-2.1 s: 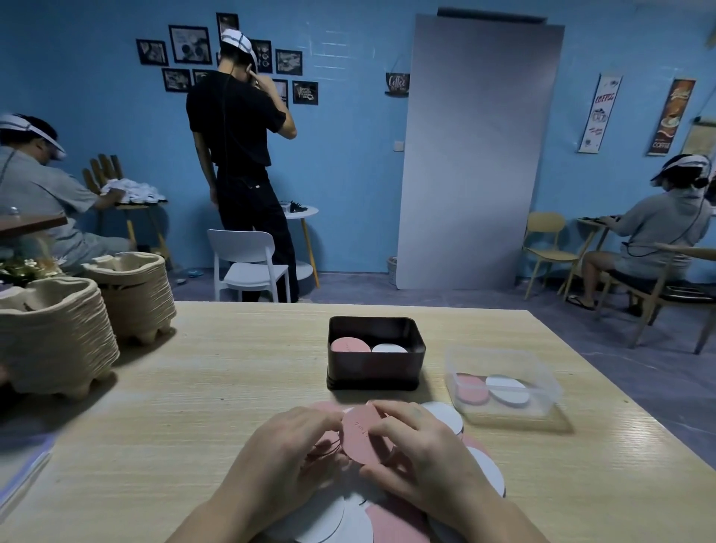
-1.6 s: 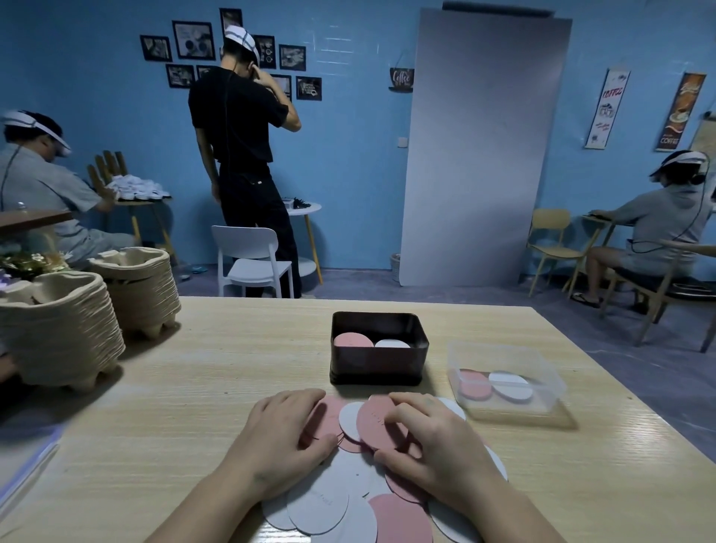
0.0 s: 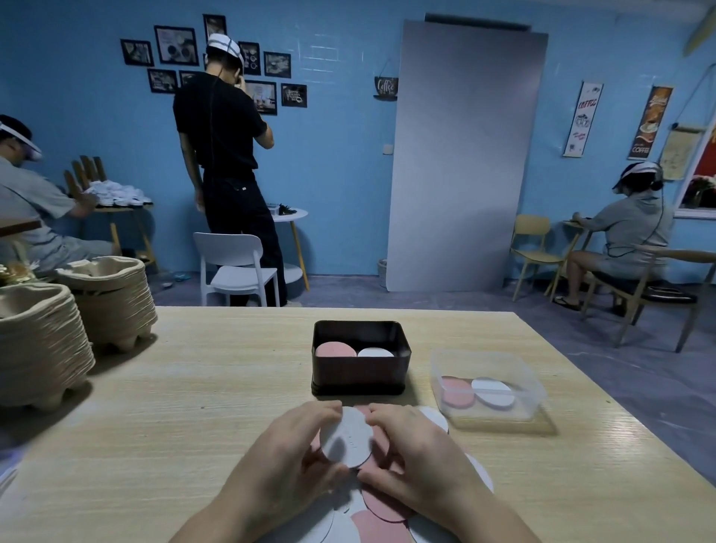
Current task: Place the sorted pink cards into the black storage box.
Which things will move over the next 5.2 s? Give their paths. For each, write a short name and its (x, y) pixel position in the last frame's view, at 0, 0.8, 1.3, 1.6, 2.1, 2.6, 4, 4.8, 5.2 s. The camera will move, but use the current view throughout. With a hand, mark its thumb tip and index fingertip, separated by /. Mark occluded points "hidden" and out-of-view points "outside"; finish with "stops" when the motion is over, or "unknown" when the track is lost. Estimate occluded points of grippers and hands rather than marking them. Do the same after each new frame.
stack of pink and white round cards: (377, 437) (362, 441) (365, 441) (366, 440) (367, 434) (340, 435) (349, 433) stops
left hand: (345, 470)/(341, 424) (336, 465)/(336, 448) (339, 464)/(342, 443) (315, 450)/(304, 424) (321, 443)/(310, 401) (346, 471)/(339, 412) (301, 458)/(296, 416) (328, 457)/(325, 396) (345, 465)/(344, 399)
right hand: (358, 472)/(365, 422) (358, 478)/(373, 449) (361, 474)/(378, 448) (361, 477)/(381, 451) (363, 469)/(382, 445) (340, 461)/(350, 436) (347, 467)/(367, 443) (348, 463)/(365, 435) (348, 459)/(365, 436)

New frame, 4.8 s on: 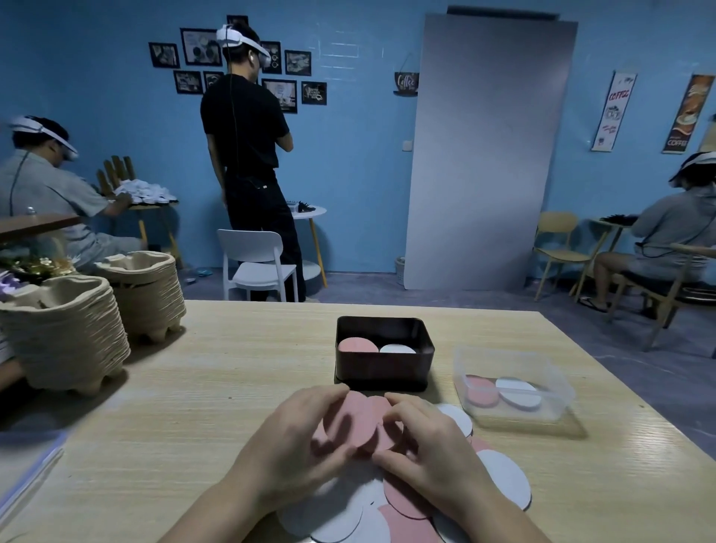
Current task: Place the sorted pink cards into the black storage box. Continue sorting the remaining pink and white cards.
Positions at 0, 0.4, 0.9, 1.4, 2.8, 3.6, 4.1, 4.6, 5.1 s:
stack of pink and white round cards: (378, 424) (374, 425) (377, 424) (378, 414) (398, 345) stops
stack of pink and white round cards: hidden hidden hidden hidden hidden hidden hidden (403, 425) (416, 444)
left hand: (353, 450)/(350, 390) (370, 459)/(368, 394) (355, 447)/(362, 413) (357, 439)/(359, 407) (351, 358)/(356, 352) (347, 421)/(352, 413) (354, 452)/(354, 442) (369, 447)/(377, 422) (395, 448)/(392, 451)
right hand: (373, 457)/(389, 431) (372, 453)/(389, 431) (373, 457)/(393, 432) (376, 446)/(393, 422) (398, 353)/(408, 338) (418, 424)/(424, 426) (411, 445)/(432, 433) (394, 455)/(415, 431) (414, 475)/(434, 451)

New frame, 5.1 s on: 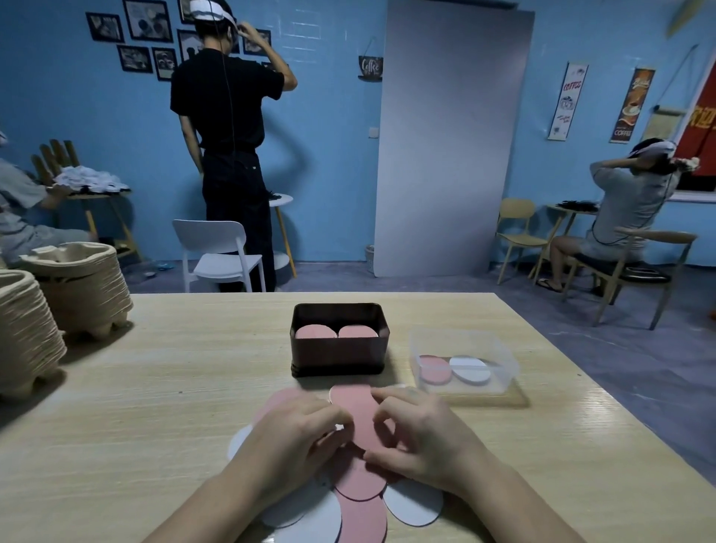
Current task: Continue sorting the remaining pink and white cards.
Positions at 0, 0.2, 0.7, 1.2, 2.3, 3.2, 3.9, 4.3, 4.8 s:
stack of pink and white round cards: (367, 423) (371, 417) (398, 421) (341, 416) (352, 423) (336, 439) (323, 440) (324, 445) (328, 447)
left hand: (346, 429)/(344, 432) (349, 435)/(347, 428) (359, 485)/(357, 432) (332, 447)/(325, 408) (301, 489)/(305, 456) (316, 480)/(300, 427) (298, 470)/(296, 451) (297, 467)/(297, 453) (248, 466)/(250, 445)
right hand: (365, 454)/(385, 429) (372, 452)/(389, 426) (395, 458)/(413, 427) (341, 454)/(342, 401) (352, 455)/(363, 428) (320, 479)/(322, 415) (318, 481)/(335, 446) (319, 485)/(338, 453) (320, 486)/(343, 450)

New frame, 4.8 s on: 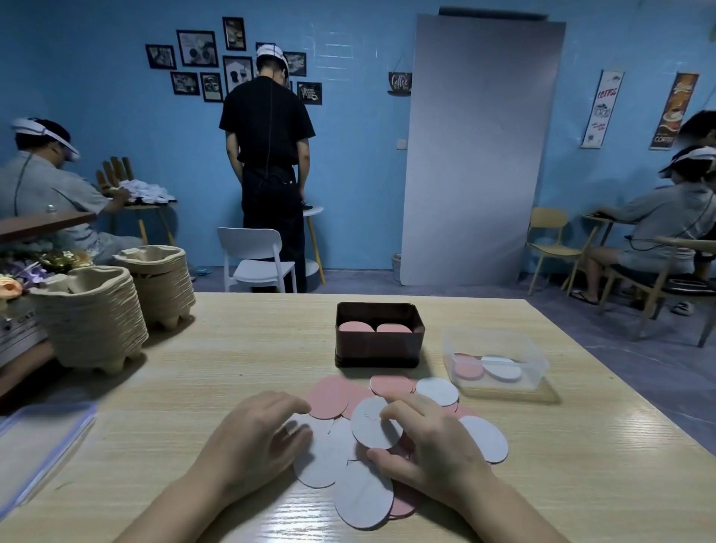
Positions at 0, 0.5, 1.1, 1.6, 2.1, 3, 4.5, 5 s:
stack of pink and white round cards: (376, 422) (368, 414) (372, 419) (366, 416) (367, 412) (380, 411) (392, 445) (398, 449)
left hand: (308, 434)/(308, 417) (316, 487)/(315, 438) (334, 449)/(324, 408) (356, 440)/(344, 416) (349, 431)/(351, 419) (342, 444)/(346, 418) (387, 478)/(379, 414) (378, 473)/(376, 433)
right hand: (370, 454)/(389, 426) (365, 444)/(381, 419) (366, 453)/(371, 407) (363, 441)/(383, 423) (363, 444)/(379, 416) (376, 441)/(395, 421) (396, 478)/(408, 452) (400, 486)/(417, 460)

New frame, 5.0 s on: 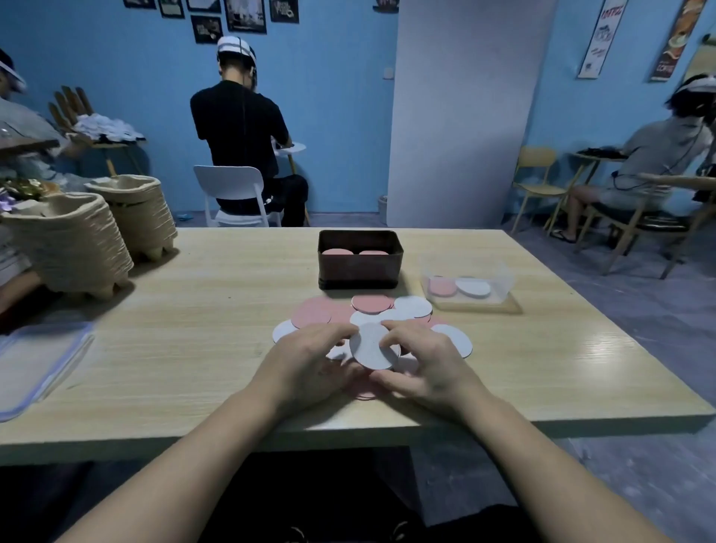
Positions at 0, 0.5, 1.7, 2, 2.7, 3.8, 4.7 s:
stack of pink and white round cards: (374, 346) (394, 342) (365, 348) (369, 344) (383, 342) (359, 343) (367, 338)
left hand: (356, 364)/(355, 335) (365, 397)/(363, 347) (358, 369)/(350, 332) (358, 372)/(354, 325) (360, 376)/(355, 327) (355, 364)/(347, 325) (348, 359)/(353, 338)
right hand: (375, 374)/(391, 354) (393, 369)/(412, 350) (366, 376)/(380, 332) (372, 371)/(378, 346) (380, 369)/(397, 350) (357, 372)/(370, 328) (369, 360)/(381, 340)

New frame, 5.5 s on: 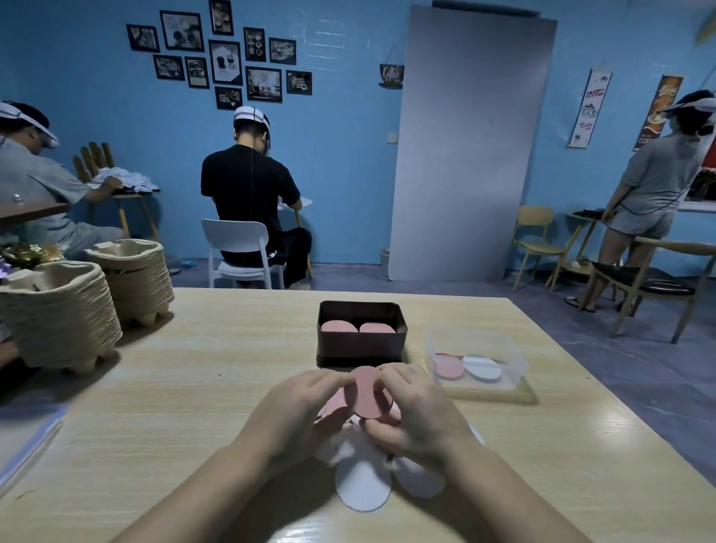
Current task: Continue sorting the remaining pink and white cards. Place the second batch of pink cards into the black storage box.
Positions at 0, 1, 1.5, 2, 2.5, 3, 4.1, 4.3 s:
stack of pink and white round cards: (368, 392) (380, 314) (378, 325) stops
small bunch of pink round cards: hidden (425, 435) (425, 435) (423, 433) (421, 431) (419, 395) (388, 414) (391, 414)
left hand: (349, 411)/(355, 388) (332, 341)/(334, 333) (329, 343)/(333, 333) (342, 417)/(337, 422) (348, 434)/(345, 436) (370, 428)/(364, 424) (384, 436)/(374, 406) (384, 439)/(381, 405)
right hand: (365, 421)/(386, 400) (374, 327)/(390, 312) (389, 313)/(397, 317) (408, 416)/(415, 421) (425, 454)/(421, 416) (415, 420)/(423, 390) (393, 439)/(401, 398) (395, 438)/(402, 406)

